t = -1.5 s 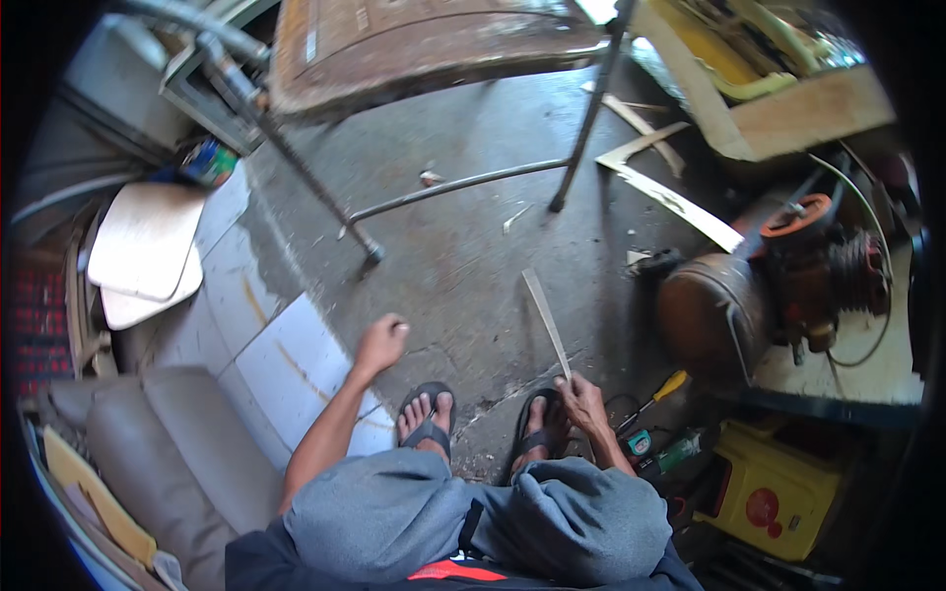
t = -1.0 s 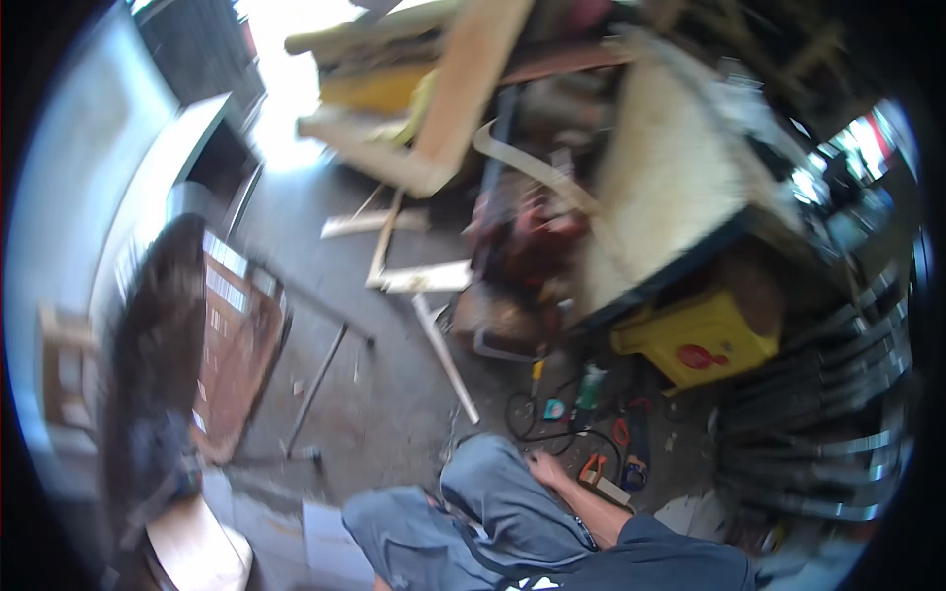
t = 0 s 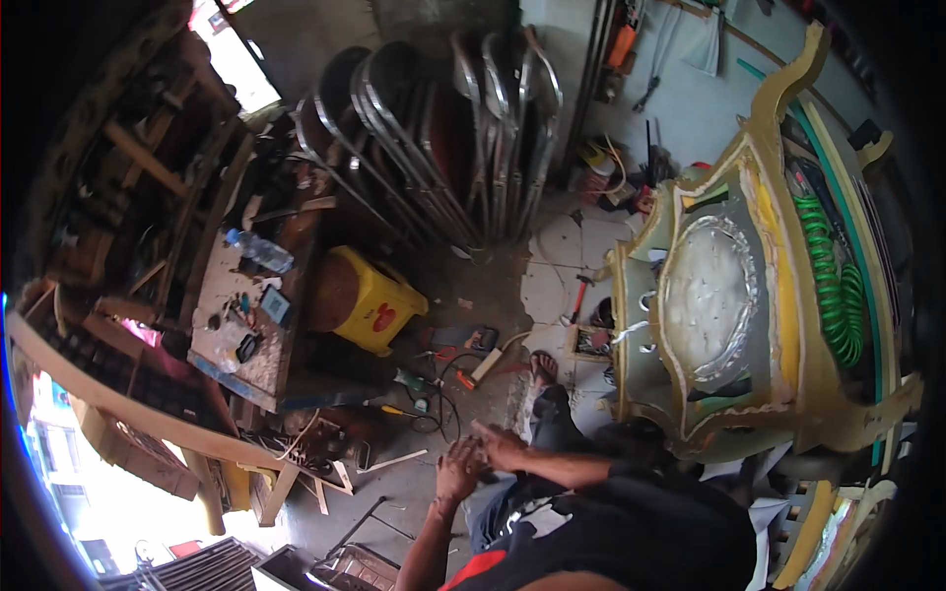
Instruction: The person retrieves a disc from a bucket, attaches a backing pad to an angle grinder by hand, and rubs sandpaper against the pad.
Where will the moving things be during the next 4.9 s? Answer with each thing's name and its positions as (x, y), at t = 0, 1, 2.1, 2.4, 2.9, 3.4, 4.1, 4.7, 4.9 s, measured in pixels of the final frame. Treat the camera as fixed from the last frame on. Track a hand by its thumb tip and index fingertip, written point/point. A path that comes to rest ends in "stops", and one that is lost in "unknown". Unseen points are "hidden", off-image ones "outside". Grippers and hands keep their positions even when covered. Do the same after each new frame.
red plastic bucket: hidden (706, 200) (706, 200) (707, 196) (702, 209) (671, 233) (648, 227) stops
left hand: (481, 459)/(474, 439) (447, 340)/(444, 351) (503, 258)/(504, 258) unknown
right hand: (484, 457)/(469, 434) (575, 307)/(576, 312) (622, 195)/(627, 201) (688, 199)/(697, 195) (687, 216)/(687, 216) (638, 218)/(641, 221) (636, 265)/(639, 269) (621, 218)/(617, 230) (636, 243)/(634, 255)

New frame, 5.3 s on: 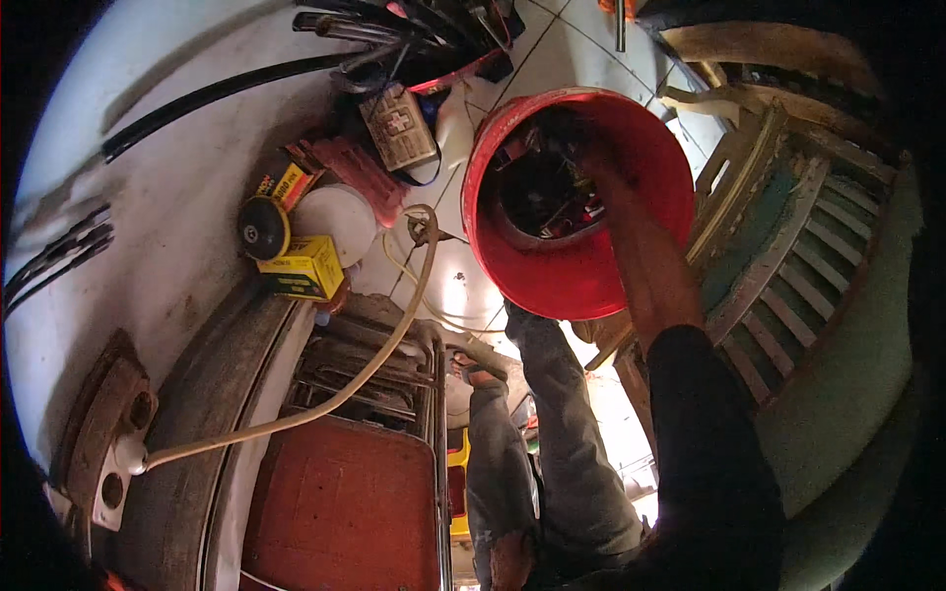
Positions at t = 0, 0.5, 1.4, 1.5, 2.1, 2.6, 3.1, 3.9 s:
brown grinding disc with yellow label: hidden hidden (590, 254) (585, 314) (541, 434) (533, 440) (541, 439) (531, 430)
left hand: (531, 535)/(524, 532) (544, 527)/(538, 525) (534, 467)/(538, 463) (524, 438)/(526, 424) (523, 432)/(530, 426) (515, 438)/(518, 431) (518, 438)/(525, 431) (509, 435)/(514, 427)
right hand: (569, 148)/(574, 135) (598, 173)/(596, 157) (616, 237)/(605, 217) (603, 290)/(592, 276) (517, 170)/(527, 164) (592, 173)/(591, 161) (527, 233)/(526, 223) (497, 175)/(495, 164)

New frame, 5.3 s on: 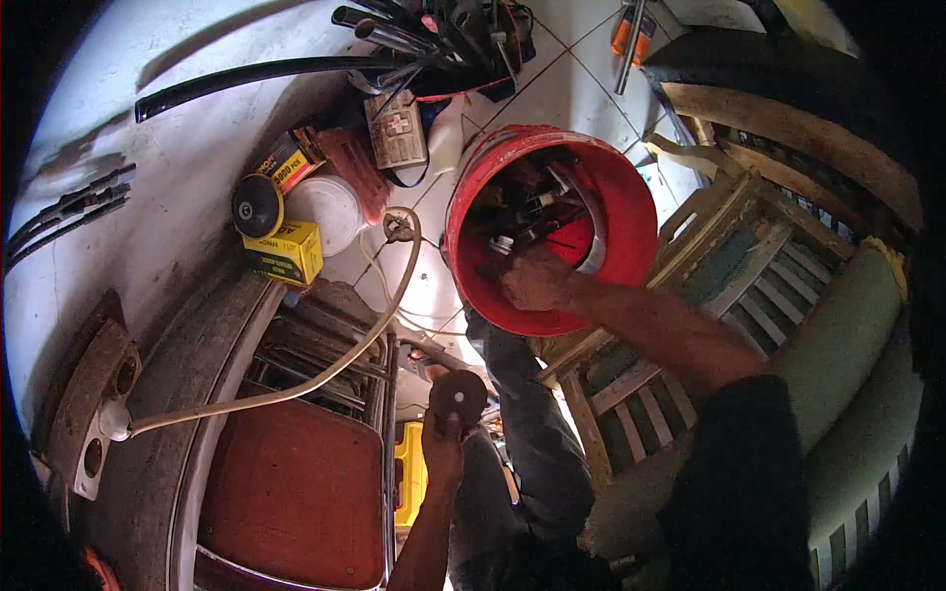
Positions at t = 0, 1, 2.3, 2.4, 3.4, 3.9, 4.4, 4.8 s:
brown grinding disc with yellow label: (458, 397) (466, 461) (465, 436) (466, 433) (465, 419) (477, 419) (509, 433) (534, 393)
dark grey abrasive disc: hidden hidden hidden hidden (556, 222) (579, 263) (527, 391) hidden
flat metal grinder wrench: hidden hidden hidden hidden (609, 255) (631, 288) (583, 414) (605, 297)
left hand: (453, 412)/(445, 397) (462, 455)/(450, 438) (459, 431)/(453, 423) (460, 430)/(453, 422) (460, 417)/(451, 404) (474, 415)/(468, 401) (493, 427)/(500, 408) (525, 381)/(526, 370)
right hand: (509, 289)/(516, 280) (490, 221)/(493, 222) (475, 218)/(473, 205) (475, 218)/(473, 205) (572, 224)/(563, 213) (576, 264)/(581, 257) (509, 403)/(536, 383) (578, 264)/(610, 265)

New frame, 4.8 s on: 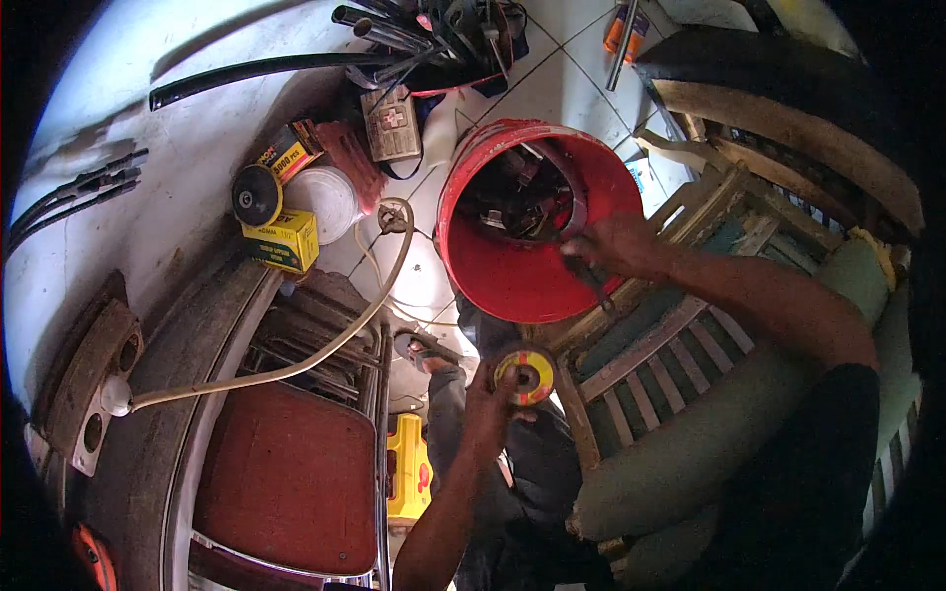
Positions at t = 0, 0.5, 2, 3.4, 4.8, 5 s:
flat metal grinder wrench: (593, 285) (544, 384) hidden hidden hidden hidden
black and yellow backing pad: (257, 195) (257, 195) (267, 188) outside outside outside
left hand: (514, 366)/(516, 356) (508, 391)/(510, 360) (489, 481)/(485, 472) outside outside outside
right hand: (566, 252)/(598, 254) (530, 372)/(552, 355) (260, 194)/(247, 150) outside outside outside

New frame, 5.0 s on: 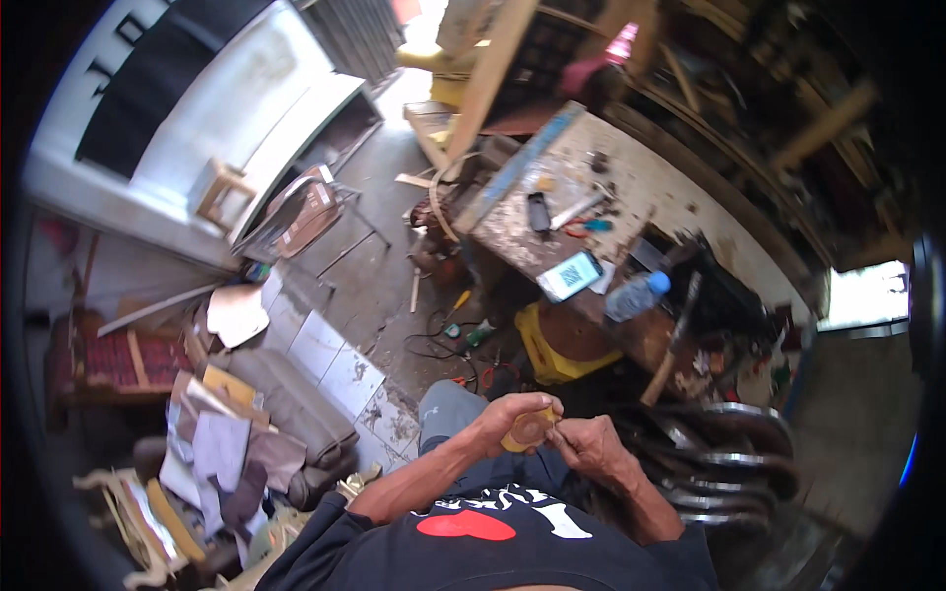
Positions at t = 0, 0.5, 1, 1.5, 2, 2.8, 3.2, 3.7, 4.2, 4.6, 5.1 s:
black and yellow backing pad: (526, 430) (405, 382) (322, 389) (336, 428) (341, 348) (363, 403) (330, 424) (326, 399) (315, 393) (315, 391) (298, 415)
worn brown sandpaper piece: (529, 430) (402, 378) (323, 394) (331, 373) (341, 348) (335, 400) (333, 427) hidden hidden hidden hidden
left hand: (544, 399)/(556, 413) (403, 348)/(422, 356) (336, 374)/(347, 383) (351, 405)/(357, 412) (339, 306)/(368, 328) (382, 382)/(394, 401) (361, 403)/(366, 424) (287, 412)/(339, 385) (305, 406)/(336, 388) (289, 387)/(331, 384) (289, 450)/(320, 419)
right hand: (549, 437)/(556, 441) (409, 388)/(424, 392) (326, 392)/(342, 397) (310, 429)/(312, 431) (418, 425)/(427, 433) (365, 407)/(373, 402) (343, 428)/(341, 425) (328, 408)/(345, 408) (314, 408)/(321, 413) (312, 397)/(327, 394) (301, 428)/(308, 426)

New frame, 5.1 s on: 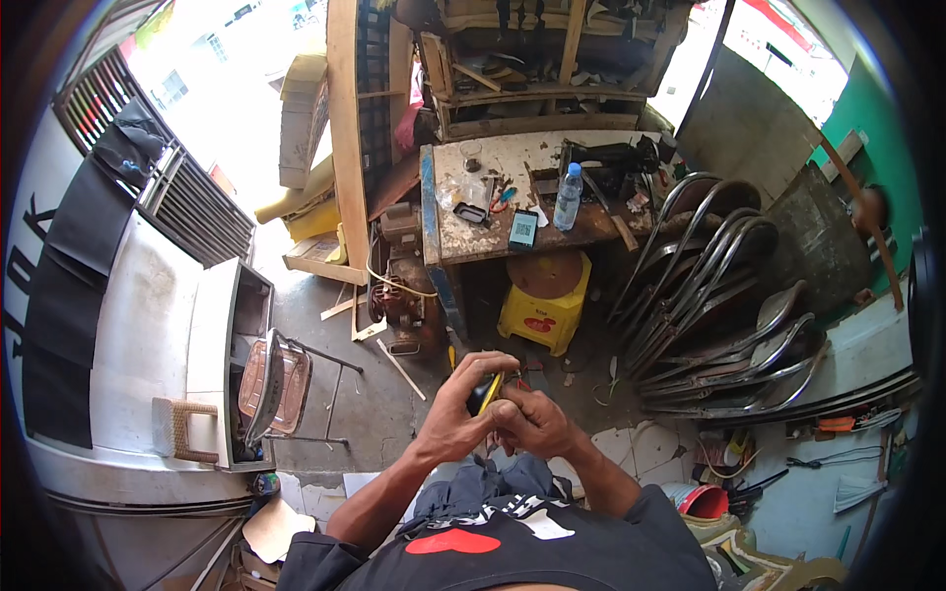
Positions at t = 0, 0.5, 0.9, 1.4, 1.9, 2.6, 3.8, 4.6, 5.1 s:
black and yellow backing pad: (486, 394) (490, 380) (485, 406) (488, 482) (494, 443) (470, 505) (446, 447) (433, 426) (395, 462)
worn brown sandpaper piece: hidden hidden hidden (506, 478) (505, 440) (483, 504) (456, 440) (442, 424) (583, 433)
left hand: (518, 408)/(510, 363) (479, 384)/(498, 353) (510, 439)/(504, 363) (504, 523)/(529, 437) (510, 451)/(527, 404) (474, 540)/(503, 458) (445, 459)/(456, 438) (437, 443)/(454, 420) (388, 466)/(424, 464)
right hand: (495, 415)/(494, 417) (488, 411)/(494, 423) (489, 432)/(497, 436) (496, 514)/(521, 511) (499, 477)/(509, 465) (480, 537)/(505, 528) (452, 470)/(467, 466) (430, 428)/(448, 428) (587, 468)/(557, 483)

